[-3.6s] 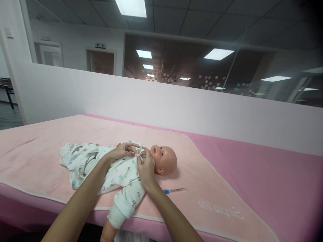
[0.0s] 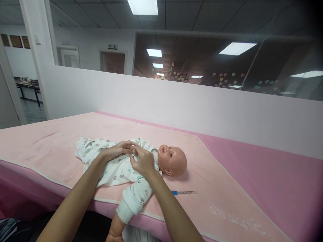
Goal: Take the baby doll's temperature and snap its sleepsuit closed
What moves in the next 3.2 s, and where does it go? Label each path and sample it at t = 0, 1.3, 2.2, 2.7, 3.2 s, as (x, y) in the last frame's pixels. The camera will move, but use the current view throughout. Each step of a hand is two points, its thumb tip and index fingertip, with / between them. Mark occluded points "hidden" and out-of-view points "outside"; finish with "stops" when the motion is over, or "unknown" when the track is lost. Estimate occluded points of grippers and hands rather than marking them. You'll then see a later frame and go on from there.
white patterned sleepsuit: (119, 170) (119, 170) (119, 169) (118, 167) (117, 162)
left hand: (134, 153)/(140, 146) (133, 150)/(138, 144) (124, 150)/(128, 147) (120, 157)/(125, 153) (118, 153)/(124, 153)
right hand: (133, 155)/(131, 150) (134, 153)/(132, 149) (125, 152)/(125, 153) stops

